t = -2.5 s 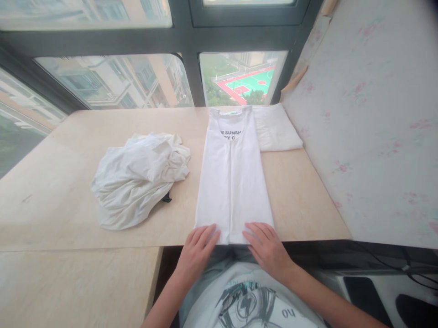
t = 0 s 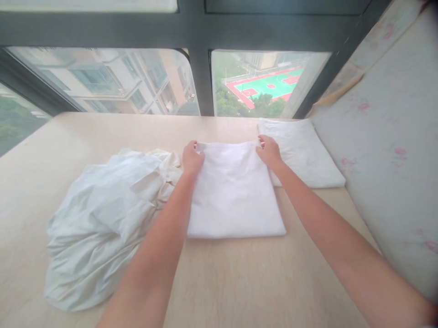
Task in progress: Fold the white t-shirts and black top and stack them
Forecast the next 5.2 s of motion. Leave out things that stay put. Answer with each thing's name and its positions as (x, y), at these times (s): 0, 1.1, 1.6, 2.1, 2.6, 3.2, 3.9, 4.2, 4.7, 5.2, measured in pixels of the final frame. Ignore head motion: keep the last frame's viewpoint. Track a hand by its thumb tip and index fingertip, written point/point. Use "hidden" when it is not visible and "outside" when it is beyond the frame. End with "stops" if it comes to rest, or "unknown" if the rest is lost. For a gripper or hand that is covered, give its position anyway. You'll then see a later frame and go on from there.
white t-shirt with sunshine lettering: (234, 190) (238, 195) (236, 199) (236, 199) (236, 200) (235, 206) (233, 209) (236, 240) hidden (398, 70)
right hand: (254, 145)/(257, 139) (284, 233)/(278, 217) (282, 232)/(278, 221) (283, 231)/(279, 220) (283, 231)/(279, 220) (289, 242)/(285, 237) (272, 229)/(280, 241) (291, 251)/(276, 249) unknown

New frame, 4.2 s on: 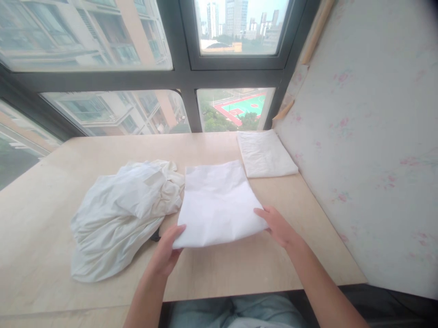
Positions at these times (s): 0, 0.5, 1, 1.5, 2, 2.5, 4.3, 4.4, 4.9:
white t-shirt with sunshine lettering: (219, 206) (261, 211) (286, 102) (266, 150) (268, 153) stops
white t-shirt with 1977 print: (125, 196) (125, 196) (125, 196) (125, 196) (125, 196) (125, 196) (77, 184) (67, 186) (176, 196)
left hand: (187, 225)/(190, 222) (182, 179)/(191, 183) (248, 100)/(247, 101) (247, 170)/(245, 172) (242, 184)/(244, 180) (194, 213)/(196, 203) outside outside (103, 166)/(129, 158)
right hand: (254, 209)/(248, 214) (333, 151)/(327, 155) (347, 86)/(345, 87) (295, 166)/(292, 169) (283, 183)/(281, 183) (268, 196)/(267, 195) stops

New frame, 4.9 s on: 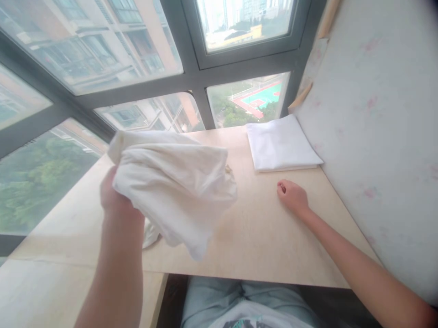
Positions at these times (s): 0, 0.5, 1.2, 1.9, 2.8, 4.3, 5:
white t-shirt with 1977 print: (179, 187) (221, 204) (224, 203) (212, 209) (217, 209) (217, 205) (217, 205)
left hand: (126, 163)/(144, 156) (189, 193)/(186, 191) (208, 235)/(219, 224) (230, 253)/(228, 234) (243, 256)/(250, 248) (237, 229)/(244, 216) (242, 236)/(246, 228)
right hand: (282, 188)/(279, 189) (281, 187)/(278, 187) (245, 193)/(243, 198) (244, 226)/(245, 228) (255, 217)/(251, 211) (252, 209)/(247, 206) (252, 215)/(249, 209)

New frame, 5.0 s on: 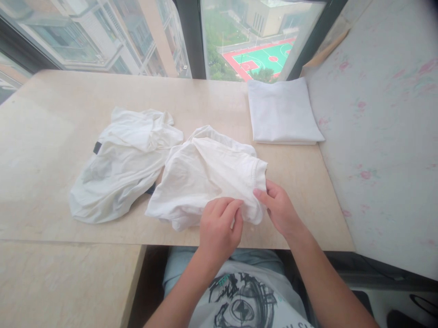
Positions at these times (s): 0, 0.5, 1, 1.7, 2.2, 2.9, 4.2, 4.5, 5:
white t-shirt with 1977 print: (207, 177) (206, 176) (200, 176) (204, 185) (213, 118) (206, 152) (206, 164) (201, 163) (211, 170)
left hand: (238, 212)/(243, 204) (246, 223)/(246, 198) (210, 202)/(211, 193) (207, 221)/(212, 218) outside (222, 219)/(219, 204) (238, 242)/(225, 225) (223, 238)/(218, 220) (170, 229)/(175, 215)
right hand: (253, 191)/(247, 183) (248, 198)/(245, 186) (251, 185)/(243, 175) (260, 192)/(258, 191) outside (234, 197)/(227, 187) (248, 207)/(241, 209) (232, 234)/(231, 238) (306, 214)/(303, 220)

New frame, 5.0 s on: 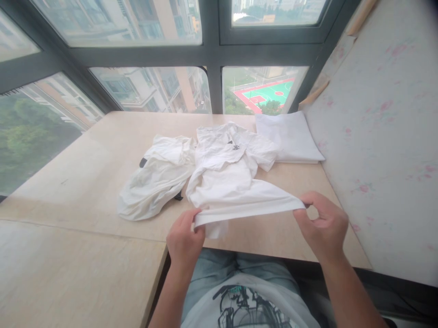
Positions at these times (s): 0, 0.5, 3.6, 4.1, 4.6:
white t-shirt with 1977 print: (229, 175) (232, 171) (239, 156) (246, 165) (253, 173)
left hand: (196, 222)/(200, 211) (190, 206)/(189, 199) (160, 144)/(162, 148) unknown
right hand: (300, 206)/(299, 211) (302, 178)/(300, 179) (353, 114)/(341, 117) unknown

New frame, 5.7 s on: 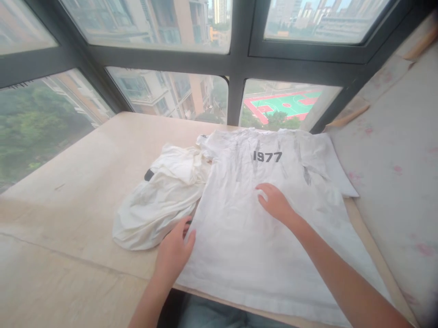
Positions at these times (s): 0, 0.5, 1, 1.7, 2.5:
white t-shirt with 1977 print: (267, 219) (257, 202) (258, 201) (274, 203) (270, 198)
left hand: (194, 232)/(192, 220) (210, 155)/(206, 156) (210, 157)/(208, 159) (229, 167)/(233, 168) (216, 162)/(220, 162)
right hand: (261, 195)/(255, 189) (205, 137)/(205, 136) (199, 136)/(202, 137) (240, 140)/(240, 138) (224, 132)/(221, 132)

